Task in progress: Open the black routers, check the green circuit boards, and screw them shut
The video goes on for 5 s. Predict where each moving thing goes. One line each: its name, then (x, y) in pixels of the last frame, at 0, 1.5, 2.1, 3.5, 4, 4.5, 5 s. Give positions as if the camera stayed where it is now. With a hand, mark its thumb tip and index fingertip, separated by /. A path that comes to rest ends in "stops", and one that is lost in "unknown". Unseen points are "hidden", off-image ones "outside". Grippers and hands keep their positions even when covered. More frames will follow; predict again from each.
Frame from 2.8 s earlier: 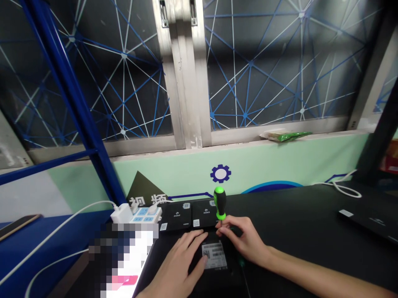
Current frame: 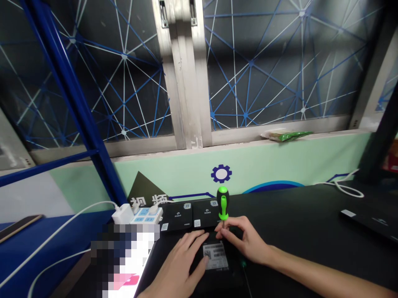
lime green and black screwdriver: (223, 208) (231, 207) (232, 206) (227, 206) (219, 204) (243, 199) (248, 217)
left hand: (206, 258)/(211, 235) (207, 259)/(212, 235) (207, 259)/(213, 234) (206, 259)/(212, 237) (206, 258)/(212, 235) (206, 260)/(211, 235) (208, 269)/(211, 243)
right hand: (219, 230)/(217, 236) (216, 232)/(216, 229) (217, 230)/(218, 228) (218, 226)/(222, 228) (218, 222)/(219, 225) (230, 209)/(227, 217) (226, 221)/(227, 234)

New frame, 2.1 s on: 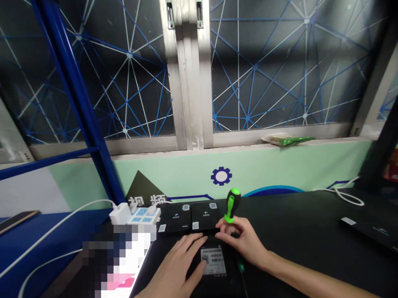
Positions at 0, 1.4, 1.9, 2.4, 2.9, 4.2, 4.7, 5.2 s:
black router with barcode label: (209, 266) (209, 266) (209, 266) (209, 266) (209, 271) (208, 289) (212, 284) (212, 283)
lime green and black screwdriver: (232, 209) (227, 209) (219, 206) (243, 202) (247, 221) (251, 219) (241, 213) (220, 219)
left hand: (205, 263)/(211, 237) (203, 263)/(211, 240) (203, 262)/(211, 238) (203, 264)/(210, 238) (206, 273)/(209, 246) (207, 271)/(204, 262) (202, 257)/(199, 251) (202, 256)/(199, 250)
right hand: (216, 233)/(217, 231) (218, 229)/(221, 231) (218, 225)/(218, 228) (230, 213)/(226, 220) (226, 224)/(226, 237) (230, 219)/(230, 233) (225, 222)/(227, 239) (215, 240)/(218, 249)

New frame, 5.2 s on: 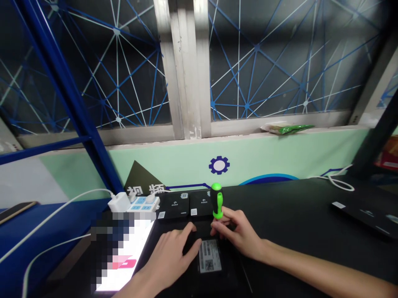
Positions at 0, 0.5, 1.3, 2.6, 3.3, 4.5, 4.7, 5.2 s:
lime green and black screwdriver: (217, 205) (220, 205) (219, 207) (220, 206) (223, 204) (215, 208) (218, 202) (223, 197)
right hand: (211, 225)/(214, 232) (216, 226)/(208, 228) (215, 225)/(216, 234) (213, 231)/(221, 227) (211, 231)/(218, 229) (212, 230)/(217, 230) (215, 225)/(209, 227) (218, 219)/(217, 223)

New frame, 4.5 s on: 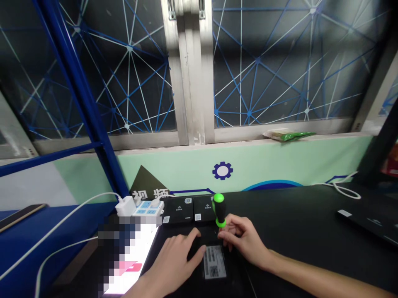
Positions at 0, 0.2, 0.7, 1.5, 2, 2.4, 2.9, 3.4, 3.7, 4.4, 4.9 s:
black router with barcode label: (212, 267) (212, 267) (213, 269) (215, 272) (213, 283) (217, 280) (216, 278) (216, 278) (216, 277) (216, 274) (217, 270)
lime green and black screwdriver: (220, 213) (223, 207) (228, 202) (271, 252) (271, 249) (271, 246) (272, 229) (259, 220) (236, 213) (230, 210) (224, 213)
left hand: (203, 246)/(201, 239) (204, 247)/(201, 239) (204, 246)/(201, 241) (204, 244)/(201, 238) (212, 259)/(194, 257) (207, 245)/(195, 252) (207, 245)/(200, 246) (202, 244)/(201, 248) (202, 244)/(202, 247) (202, 242)/(202, 244) (206, 244)/(203, 241)
right hand: (217, 235)/(222, 236) (221, 230)/(214, 232) (223, 224)/(222, 228) (233, 239)/(235, 254) (233, 235)/(236, 251) (234, 233)/(236, 250) (246, 222)/(248, 254) (227, 221)/(245, 256) (210, 220)/(232, 249) (211, 219)/(229, 247) (210, 236)/(224, 236)

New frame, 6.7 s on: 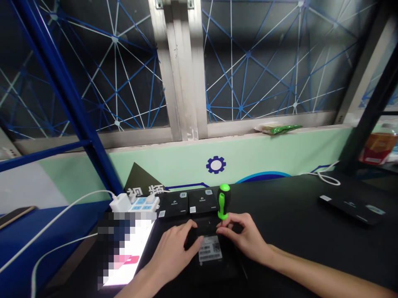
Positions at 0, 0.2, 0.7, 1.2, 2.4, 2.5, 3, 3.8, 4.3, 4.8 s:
right hand: (216, 228)/(221, 233) (218, 228)/(216, 235) (214, 233)/(219, 231) (220, 230)/(216, 236) (215, 232)/(221, 231) (217, 230)/(219, 232) (213, 236)/(220, 232) (220, 228)/(210, 226) (217, 227)/(210, 230) (216, 228)/(215, 231)

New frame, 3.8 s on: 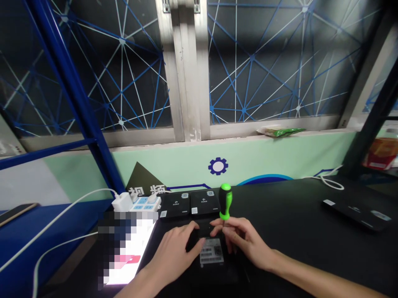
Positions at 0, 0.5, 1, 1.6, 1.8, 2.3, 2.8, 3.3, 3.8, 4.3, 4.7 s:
black router with barcode label: (213, 258) (212, 258) (213, 258) (213, 259) (213, 260) (213, 259) (213, 259) (211, 266) (212, 262) (210, 257) (211, 257)
lime green and black screwdriver: (225, 206) (220, 207) (223, 209) (248, 202) (250, 221) (247, 220) (254, 206) (242, 204) (242, 213) (235, 220) (235, 220)
left hand: (203, 239)/(200, 232) (202, 240)/(200, 233) (202, 239)/(199, 232) (202, 238)/(199, 233) (202, 238)/(199, 233) (202, 238)/(199, 232) (205, 244)/(187, 246) (204, 247)/(202, 240) (206, 253)/(208, 238) (204, 246)/(209, 232) (204, 246)/(209, 232)
right hand: (223, 230)/(213, 228) (220, 228)/(213, 231) (219, 229)/(217, 233) (231, 214)/(225, 220) (230, 216)/(226, 225) (227, 222)/(225, 233) (234, 210)/(228, 208) (233, 195)/(240, 210) (236, 207)/(235, 193) (230, 208)/(229, 197) (231, 233)/(220, 220)

